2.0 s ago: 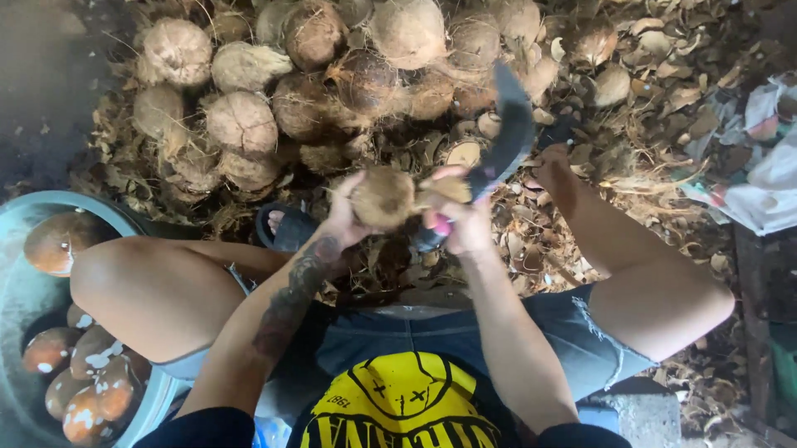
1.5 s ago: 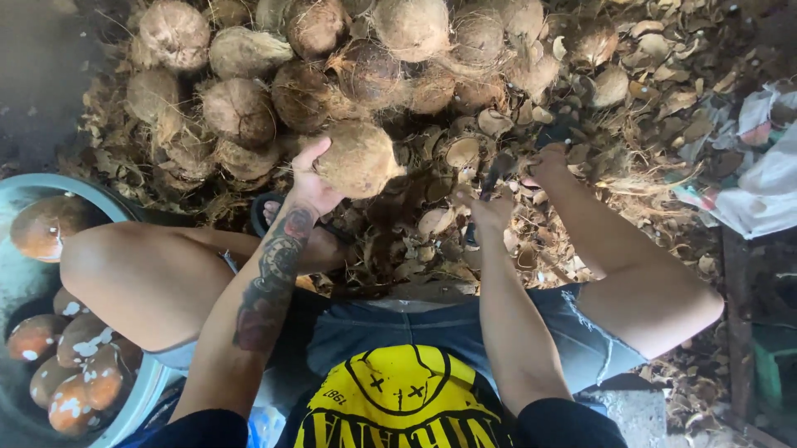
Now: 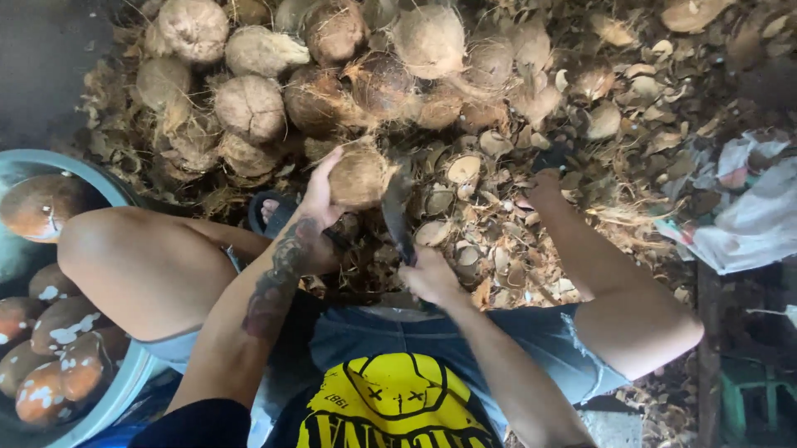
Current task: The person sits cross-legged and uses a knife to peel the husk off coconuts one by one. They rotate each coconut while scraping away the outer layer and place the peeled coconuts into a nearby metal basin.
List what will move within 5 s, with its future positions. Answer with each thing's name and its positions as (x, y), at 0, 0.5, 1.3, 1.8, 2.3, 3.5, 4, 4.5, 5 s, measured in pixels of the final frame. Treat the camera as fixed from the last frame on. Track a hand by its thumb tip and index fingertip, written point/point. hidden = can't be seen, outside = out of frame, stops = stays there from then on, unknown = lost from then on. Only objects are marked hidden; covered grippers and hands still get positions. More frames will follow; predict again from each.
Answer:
curved machete knife: (397, 218) (423, 218) (407, 228) (409, 233) (403, 238) (543, 405) (548, 297) (442, 218) (442, 213)
left hand: (345, 149)/(356, 152) (339, 148)/(353, 157) (314, 129)/(353, 137) (317, 140)/(346, 136) (332, 145)/(353, 145) (340, 164)/(356, 166) (330, 151)/(350, 154) (342, 151)/(361, 160) (327, 147)/(357, 154)
right hand: (406, 273)/(409, 271) (421, 289)/(423, 293) (410, 286)/(413, 298) (400, 278)/(401, 286) (396, 280)/(398, 298) (419, 287)/(421, 296) (432, 275)/(435, 282) (415, 277)/(415, 277) (424, 268)/(428, 261)

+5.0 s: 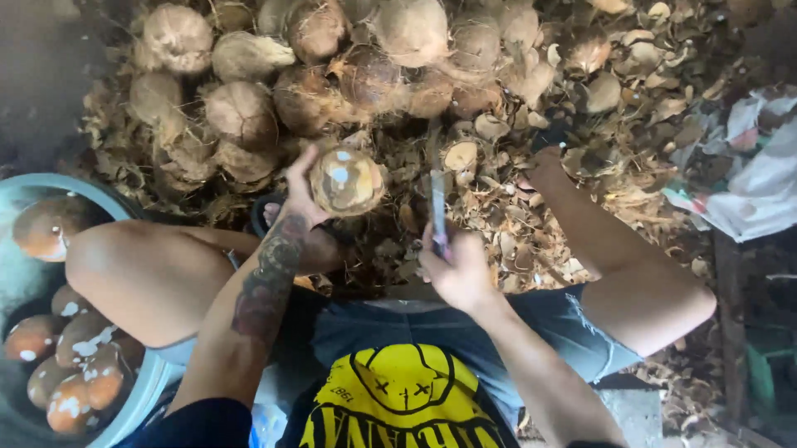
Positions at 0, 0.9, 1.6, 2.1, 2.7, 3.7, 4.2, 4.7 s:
brown coconut: (346, 182) (347, 174) (343, 166) (346, 164) (355, 171) (351, 171) (345, 168) (356, 175)
curved machete knife: (437, 199) (404, 220) (420, 200) (423, 210) (418, 219) (407, 220) (393, 209) (404, 237)
left hand: (318, 145)/(350, 149) (328, 147)/(343, 144) (310, 135)/(346, 136) (309, 129)/(340, 128) (333, 131)/(359, 136) (330, 132)/(347, 140) (321, 141)/(348, 144) (343, 141)/(360, 156)
right hand: (424, 257)/(426, 249) (407, 266)/(413, 266) (422, 265)/(424, 284) (429, 267)/(429, 273) (418, 270)/(417, 274) (408, 267)/(407, 270) (408, 260)/(412, 260) (410, 255)/(416, 249)

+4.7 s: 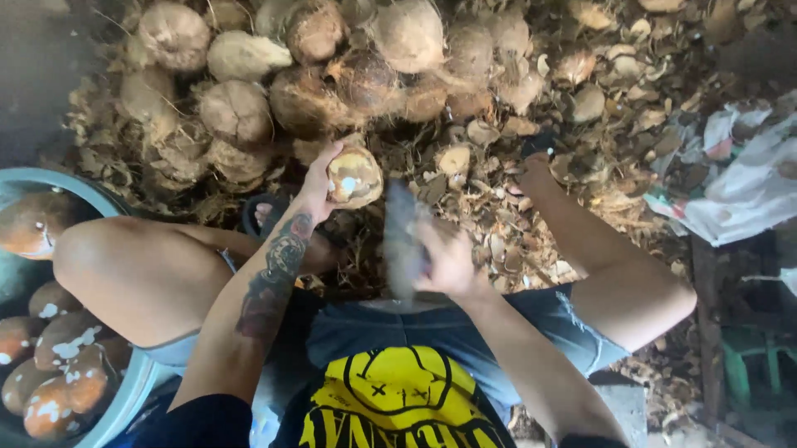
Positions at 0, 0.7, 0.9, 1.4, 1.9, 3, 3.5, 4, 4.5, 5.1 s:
brown coconut: (352, 177) (355, 178) (355, 174) (357, 171) (354, 177) (348, 173) (347, 175) (346, 183) (354, 175) (336, 168)
curved machete knife: (401, 239) (436, 225) (549, 229) (402, 215) (410, 223) (390, 208) (419, 240) (521, 337) (423, 184) (400, 210)
left hand: (341, 143)/(357, 159) (333, 140)/(361, 144) (340, 150)/(355, 156) (336, 142)/(353, 140) (339, 156)/(355, 159) (323, 143)/(345, 150) (325, 142)/(346, 153) (325, 146)/(349, 154) (317, 143)/(350, 133) (305, 140)/(332, 134)
right hand: (406, 256)/(412, 250) (435, 265)/(434, 273) (434, 254)/(438, 264) (406, 269)/(411, 273) (414, 251)/(418, 267) (403, 271)/(402, 278) (396, 258)/(397, 263) (412, 259)/(417, 264) (392, 268)/(397, 261) (400, 266)/(400, 278)

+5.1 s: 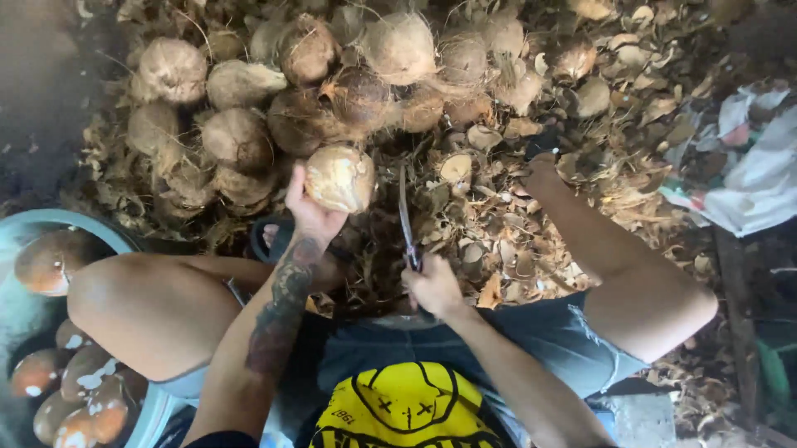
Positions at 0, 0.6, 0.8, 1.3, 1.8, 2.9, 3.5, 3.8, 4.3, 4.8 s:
brown coconut: (340, 179) (357, 184) (360, 193) (363, 169) (360, 190) (355, 192) (348, 183) (345, 183) (356, 188) (360, 192)
curved machete knife: (406, 218) (433, 199) (573, 313) (388, 209) (541, 342) (549, 246) (473, 268) (430, 207) (402, 227) (420, 223)
left hand: (307, 155)/(334, 145) (314, 158)/(350, 154) (336, 165)/(353, 163) (333, 152)/(358, 153) (343, 168)/(356, 160) (333, 170)/(351, 169) (322, 158)/(345, 158) (313, 146)/(368, 158) (327, 161)/(350, 166) (337, 150)/(360, 152)
right hand: (410, 275)/(409, 287) (423, 260)/(422, 275) (416, 268)/(418, 275) (403, 288)/(407, 295) (418, 281)/(422, 288) (434, 276)/(435, 279) (417, 269)/(418, 266) (424, 264)/(428, 268) (400, 275)/(406, 271) (415, 265)/(418, 269)

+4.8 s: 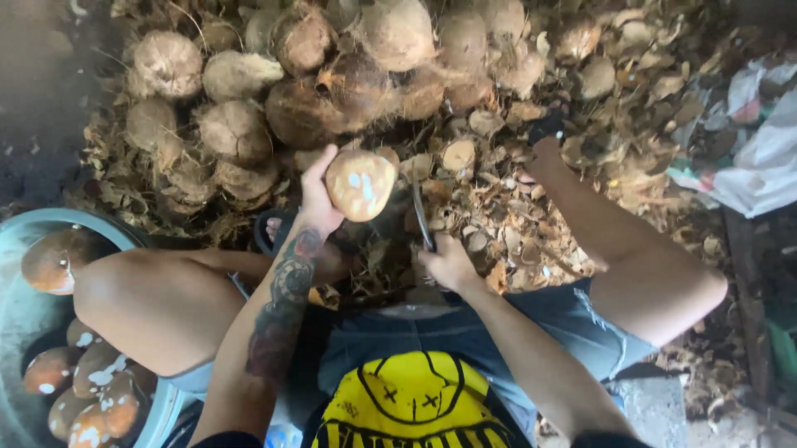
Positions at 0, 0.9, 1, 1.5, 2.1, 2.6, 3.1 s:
brown coconut: (360, 184) (369, 200) (369, 199) (372, 200) (365, 196) (366, 199) (373, 183)
curved machete knife: (421, 214) (394, 219) (392, 220) (399, 222) (429, 222) (423, 217) (438, 191)
left hand: (335, 142)/(358, 144) (376, 167)/(366, 172) (373, 170)/(365, 174) (367, 174)/(368, 176) (353, 175)/(361, 171) (353, 178)/(365, 165) (351, 152)/(371, 151)
right hand: (418, 256)/(421, 260) (417, 261)/(420, 256) (415, 263)/(415, 254) (413, 260)/(413, 246) (426, 252)/(428, 249) (419, 261)/(427, 261) (424, 235)/(431, 224)

